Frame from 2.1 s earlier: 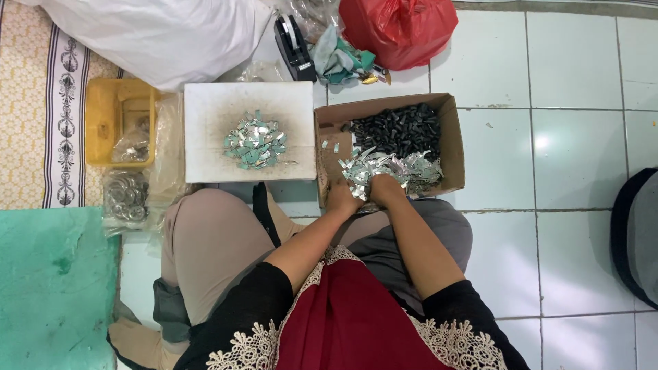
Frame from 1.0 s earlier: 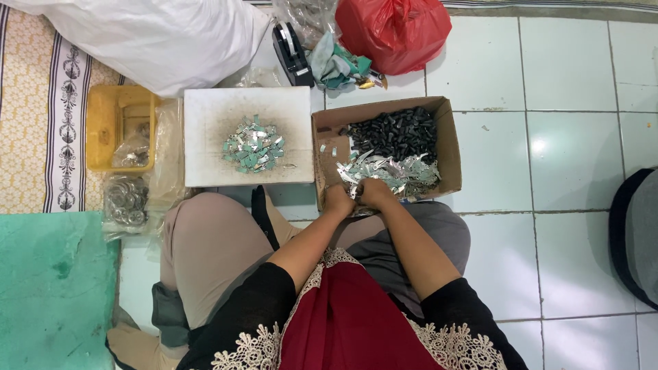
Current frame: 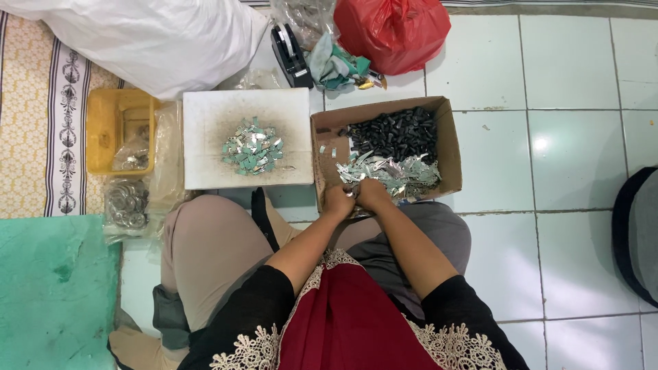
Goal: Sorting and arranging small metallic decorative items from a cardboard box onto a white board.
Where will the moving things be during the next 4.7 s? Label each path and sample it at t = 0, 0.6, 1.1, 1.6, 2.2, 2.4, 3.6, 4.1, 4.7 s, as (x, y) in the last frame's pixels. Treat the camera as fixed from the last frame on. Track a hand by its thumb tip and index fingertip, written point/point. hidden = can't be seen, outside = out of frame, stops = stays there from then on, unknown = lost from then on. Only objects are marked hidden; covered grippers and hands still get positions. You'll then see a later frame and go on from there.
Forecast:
small silver-green metallic piece: (352, 191) (353, 191) (352, 185) (350, 179) (352, 181) (349, 177) (316, 176) hidden hidden
left hand: (350, 196)/(349, 191) (350, 200)/(348, 191) (356, 189)/(352, 189) (349, 178)/(350, 186) (357, 187)/(353, 183) (355, 183)/(350, 178) (319, 181)/(322, 177) (343, 200)/(339, 187) (349, 204)/(344, 193)
right hand: (359, 198)/(359, 197) (360, 196)/(358, 194) (359, 191)/(359, 183) (359, 182)/(364, 176) (357, 182)/(360, 174) (354, 177)/(357, 168) (354, 159)/(357, 150) (368, 191)/(367, 189) (361, 194)/(358, 191)

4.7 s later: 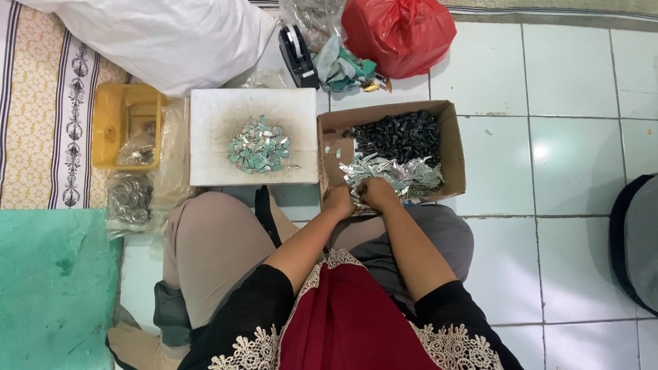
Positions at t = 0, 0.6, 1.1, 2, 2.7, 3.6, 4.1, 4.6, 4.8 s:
left hand: (352, 205)/(347, 194) (350, 201)/(347, 187) (350, 200)/(345, 178) (353, 202)/(347, 180) (353, 202)/(346, 180) (353, 200)/(349, 189) (352, 204)/(348, 198) (350, 202)/(347, 194) (349, 202)/(348, 201)
right hand: (364, 195)/(361, 192) (364, 193)/(355, 178) (362, 191)/(354, 178) (364, 190)/(356, 183) (364, 186)/(359, 181) (355, 194)/(356, 184) (358, 201)/(357, 196) (360, 185)/(360, 178) (361, 175)/(363, 170)

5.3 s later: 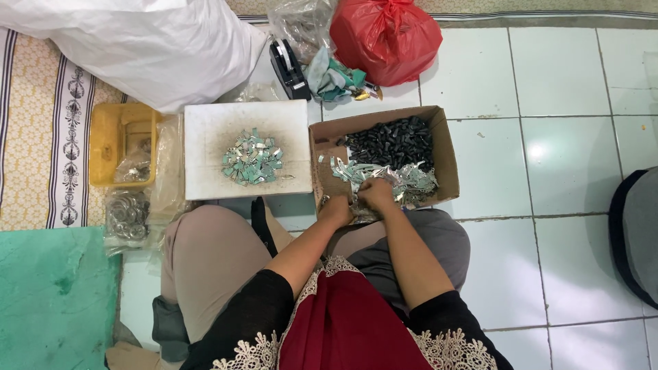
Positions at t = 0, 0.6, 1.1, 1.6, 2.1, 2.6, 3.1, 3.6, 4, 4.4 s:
small silver-green metallic piece: hidden hidden (351, 200) (350, 200) (355, 187) (356, 186) (359, 186) (357, 186) (344, 180) (331, 180)
left hand: (349, 213)/(346, 210) (354, 213)/(347, 202) (347, 217)/(344, 210) (350, 205)/(346, 210) (347, 193)/(347, 182) (347, 189)/(346, 182) (357, 187)/(355, 180) (355, 183)/(355, 177) (342, 178)/(335, 175) (332, 180)/(327, 175)
right hand: (356, 194)/(360, 189) (352, 210)/(356, 203) (357, 211)/(354, 204) (357, 202)/(352, 199) (359, 186)/(362, 187) (366, 180)/(370, 181) (362, 185)/(363, 183) (360, 180)/(359, 180) (357, 186)/(360, 182) (366, 170)/(374, 168)

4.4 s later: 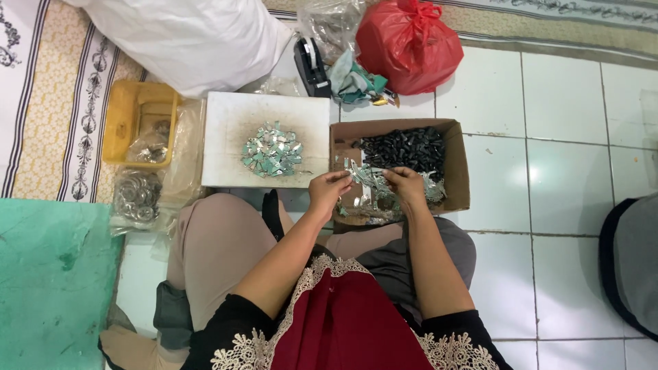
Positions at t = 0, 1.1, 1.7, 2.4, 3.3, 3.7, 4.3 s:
small silver-green metallic piece: (351, 178) (335, 173) hidden hidden hidden hidden hidden
left hand: (351, 178)/(346, 173) (342, 179)/(342, 173) (357, 186)/(357, 162) (367, 178)/(367, 175) (356, 204)/(358, 199) (364, 209)/(362, 203) (363, 203)/(360, 203)
right hand: (382, 172)/(388, 171) (380, 172)/(385, 164) (370, 178)/(370, 172) (388, 176)/(392, 169) (381, 198)/(378, 199) (379, 203)/(380, 203) (371, 205)/(373, 205)

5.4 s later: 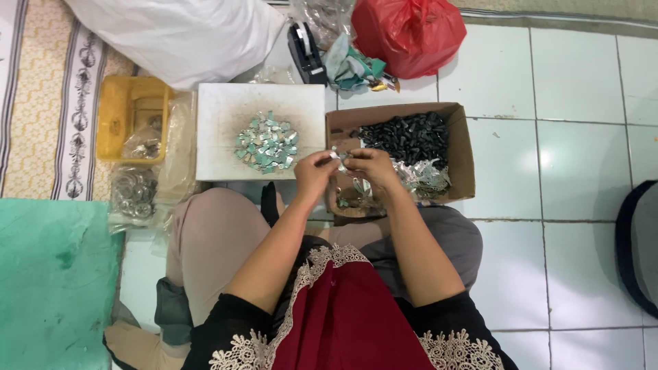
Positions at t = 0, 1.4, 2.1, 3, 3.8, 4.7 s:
left hand: (345, 164)/(336, 155) (356, 199)/(351, 203) (352, 205)/(350, 203) (346, 201)/(347, 203) (343, 198)/(345, 205) (353, 187)/(348, 156)
right hand: (343, 161)/(350, 154) (374, 194)/(377, 196) (362, 198)/(356, 194) (359, 199)/(361, 200) (361, 200)/(358, 199) (358, 155)/(352, 147)

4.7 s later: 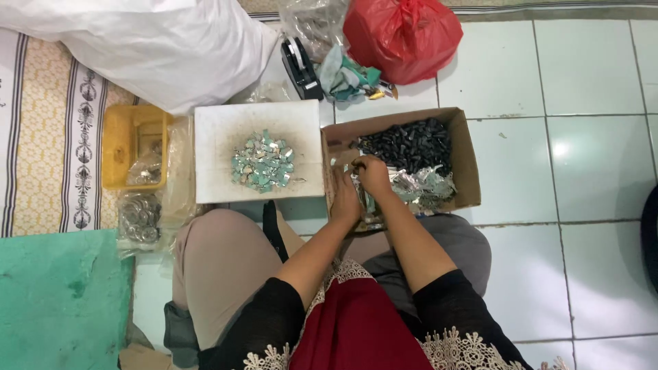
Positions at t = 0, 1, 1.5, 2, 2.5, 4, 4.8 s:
small silver-green metallic pieces: hidden (349, 181) (363, 181) (361, 166) (279, 163) (282, 148) (282, 148)
left hand: (355, 201)/(348, 170) (347, 187)/(344, 172) (365, 181)/(365, 175) (357, 172)/(357, 162) (270, 170)/(268, 162) (360, 214)/(357, 203) (355, 199)/(353, 191)
right hand: (360, 166)/(353, 159) (352, 184)/(352, 177) (366, 183)/(370, 176) (362, 174)/(366, 167) (276, 171)/(283, 161) (392, 192)/(387, 187) (385, 194)/(385, 193)

